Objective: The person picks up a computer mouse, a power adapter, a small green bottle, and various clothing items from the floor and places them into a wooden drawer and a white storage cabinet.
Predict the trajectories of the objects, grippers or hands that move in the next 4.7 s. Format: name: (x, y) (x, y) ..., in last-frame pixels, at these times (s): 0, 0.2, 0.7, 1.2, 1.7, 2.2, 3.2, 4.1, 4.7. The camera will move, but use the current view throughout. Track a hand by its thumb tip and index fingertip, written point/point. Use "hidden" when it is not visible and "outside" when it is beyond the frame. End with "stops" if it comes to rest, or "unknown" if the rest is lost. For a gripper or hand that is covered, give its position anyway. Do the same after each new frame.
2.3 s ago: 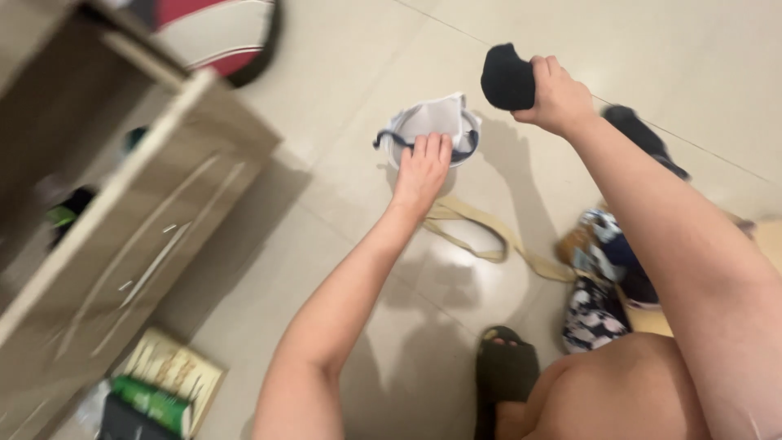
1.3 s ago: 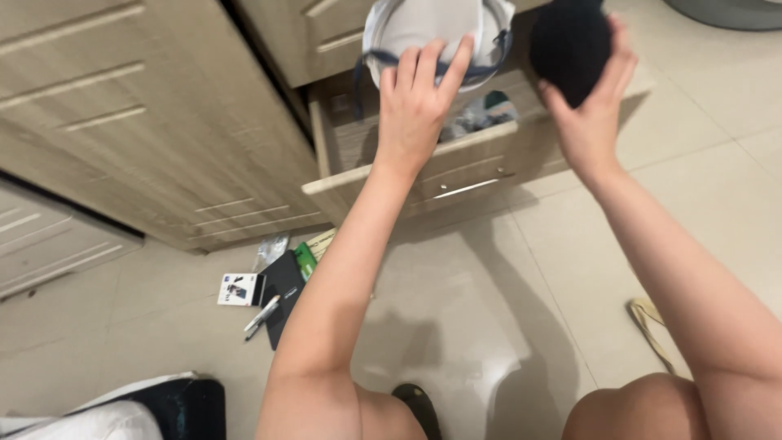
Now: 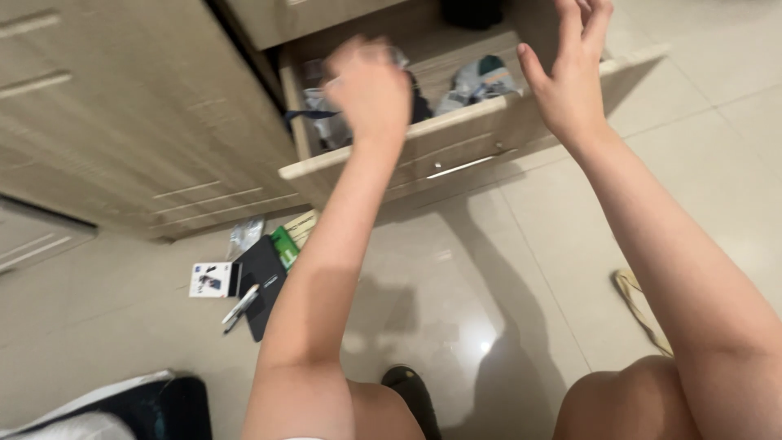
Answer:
white bra with navy straps: (336, 108) (352, 93) (383, 85) (390, 79) (381, 63) (465, 208) stops
left hand: (393, 72)/(367, 43) (331, 100)/(286, 85) (342, 24)/(340, 7) (408, 122)/(427, 96) (385, 81)/(393, 61) (662, 102)/(705, 62) outside outside outside
right hand: (531, 60)/outside (544, 65)/(566, 11) (527, 80)/(535, 35) (478, 101)/(479, 61) (515, 91)/(524, 49) unknown

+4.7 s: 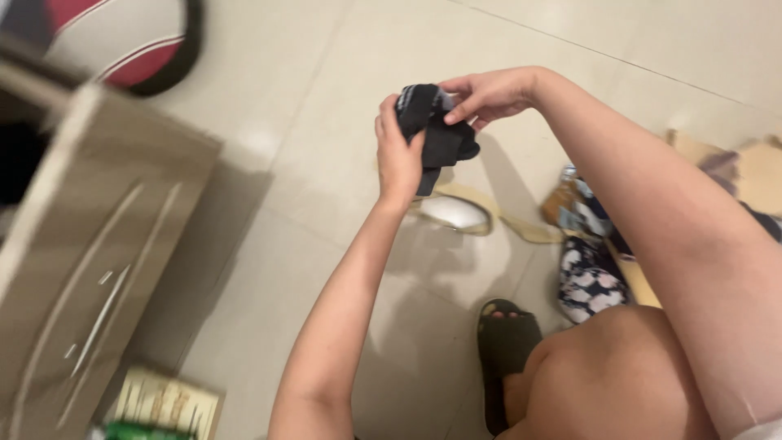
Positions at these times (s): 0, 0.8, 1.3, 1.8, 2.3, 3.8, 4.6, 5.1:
black socks with white stripes: (434, 128) (75, 324) (20, 299) outside stops
beige bra: (727, 165) hidden hidden hidden hidden (745, 201) (538, 168) (360, 256)
blue-gray rolled socks: hidden hidden hidden hidden hidden (594, 204) (472, 163) (282, 219)
left hand: (420, 127)/(394, 93) (101, 306)/outside (63, 272)/outside (88, 259)/(11, 235) (273, 205)/(228, 155) (596, 219)/(601, 193) (498, 145)/(470, 148) (261, 234)/(236, 231)
right hand: (446, 120)/(425, 100) (125, 276)/(97, 254) (94, 324)/(50, 287) (163, 257)/(101, 233) (395, 144)/(376, 113) (643, 199)/(644, 179) (502, 131)/(494, 111) (404, 249)/(379, 209)

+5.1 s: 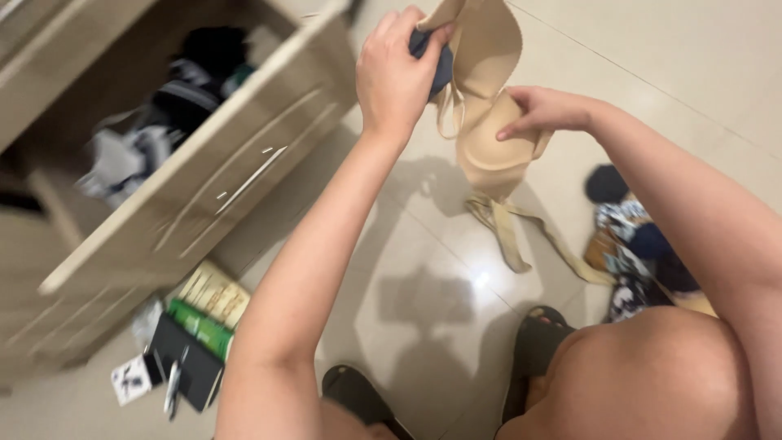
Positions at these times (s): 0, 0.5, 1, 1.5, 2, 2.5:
beige bra: (489, 98) (342, 55) (157, 92) (154, 128) (135, 133) (141, 148)
blue-gray rolled socks: (434, 61) (238, 88) (113, 152) (128, 161) (134, 168) (126, 171)
left hand: (446, 29)/(426, 27) (205, 41)/(204, 67) (57, 128)/(73, 144) (84, 150)/(101, 159) (88, 150)/(43, 149) (86, 144)/(20, 145)
right hand: (502, 139)/(487, 109) (443, 10)/outside unknown

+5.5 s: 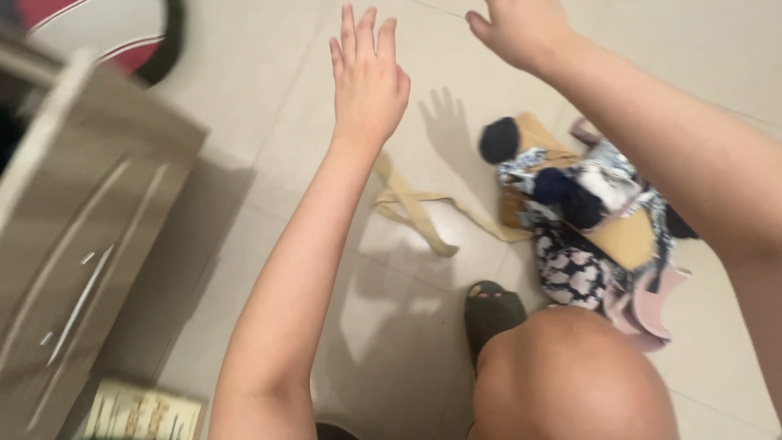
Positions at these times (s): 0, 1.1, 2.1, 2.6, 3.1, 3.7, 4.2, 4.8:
white folded garment: (607, 183) (613, 163) (425, 105) (239, 221) (126, 259) outside outside (99, 143)
gray and black underwear bundle: (605, 153) (593, 148) (484, 51) (281, 126) (75, 196) outside outside (21, 187)
blue and white patterned sash: (525, 165) (525, 165) (550, 114) (440, 160) (359, 212) (268, 154) (298, 137) (305, 155)
left hand: (391, 70)/(388, 18) (593, 178)/(591, 147) (401, 125)/(395, 103) (251, 180)/(222, 136) (135, 179)/(128, 146) outside outside (86, 117)/(61, 98)
right hand: (482, 21)/(497, 3) (603, 177)/(570, 148) (504, 52)/(484, 40) (324, 82)/(300, 67) (166, 143)/(102, 103) (168, 174)/(151, 168) (186, 129)/(197, 125) (208, 146)/(195, 132)

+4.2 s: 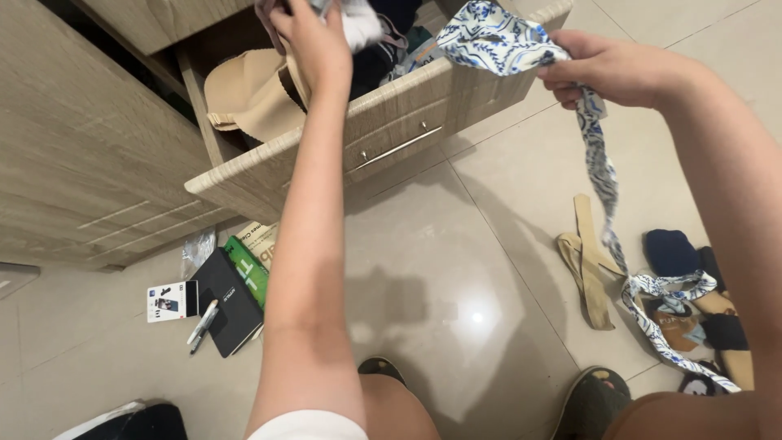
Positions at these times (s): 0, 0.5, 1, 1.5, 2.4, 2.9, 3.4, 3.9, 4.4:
white folded garment: (358, 24) (434, 50) (437, 51) hidden hidden hidden (439, 49) stops
gray and black underwear bundle: (320, 12) (371, 47) (383, 49) (414, 56) stops
blue and white patterned sash: (593, 134) (581, 152) (574, 149) (520, 135) (496, 106) (556, 89) (482, 127) (455, 71) (450, 92)
left hand: (337, 3)/outside (428, 28)/(422, 7) (433, 31)/(414, 22) (484, 27)/(470, 29) (464, 28)/(459, 45) (448, 52)/(421, 37) (510, 93)/(508, 99) (419, 2)/(435, 40) (486, 72)/(479, 66)
right hand: (539, 73)/(540, 75) (540, 95)/(532, 79) (553, 79)/(546, 69) unknown

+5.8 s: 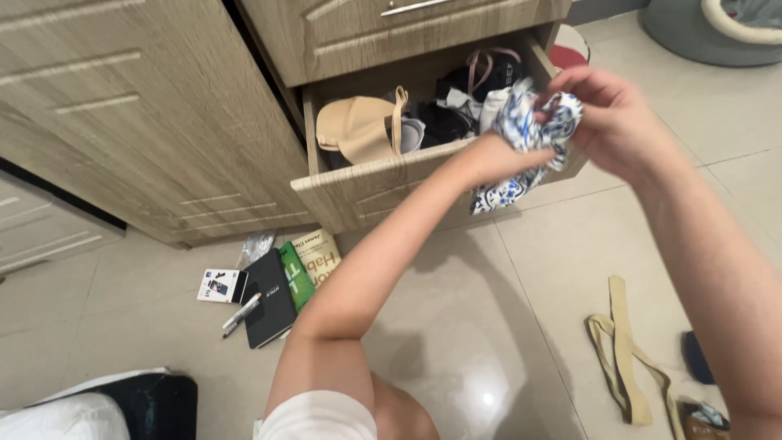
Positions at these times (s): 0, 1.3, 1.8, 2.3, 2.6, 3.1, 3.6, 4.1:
blue and white patterned sash: (528, 137) (408, 43) stops
navy sock ball: (698, 357) (698, 357) (698, 357) outside outside outside (576, 87) (365, 104)
charcoal sock ball: hidden outside outside outside (752, 329) (716, 232) (651, 90) (437, 126)
left hand: (553, 152)/(545, 117) (584, 32)/(576, 25) (718, 265)/(744, 231) (751, 335)/(780, 307) (699, 315)/(727, 302) (703, 252)/(742, 226) (578, 83)/(539, 55) (370, 92)/(340, 86)
right hand: (566, 100)/(558, 81) outside outside outside (762, 357)/(757, 312) (692, 240)/(699, 230) (672, 54)/(663, 69) (464, 93)/(471, 87)

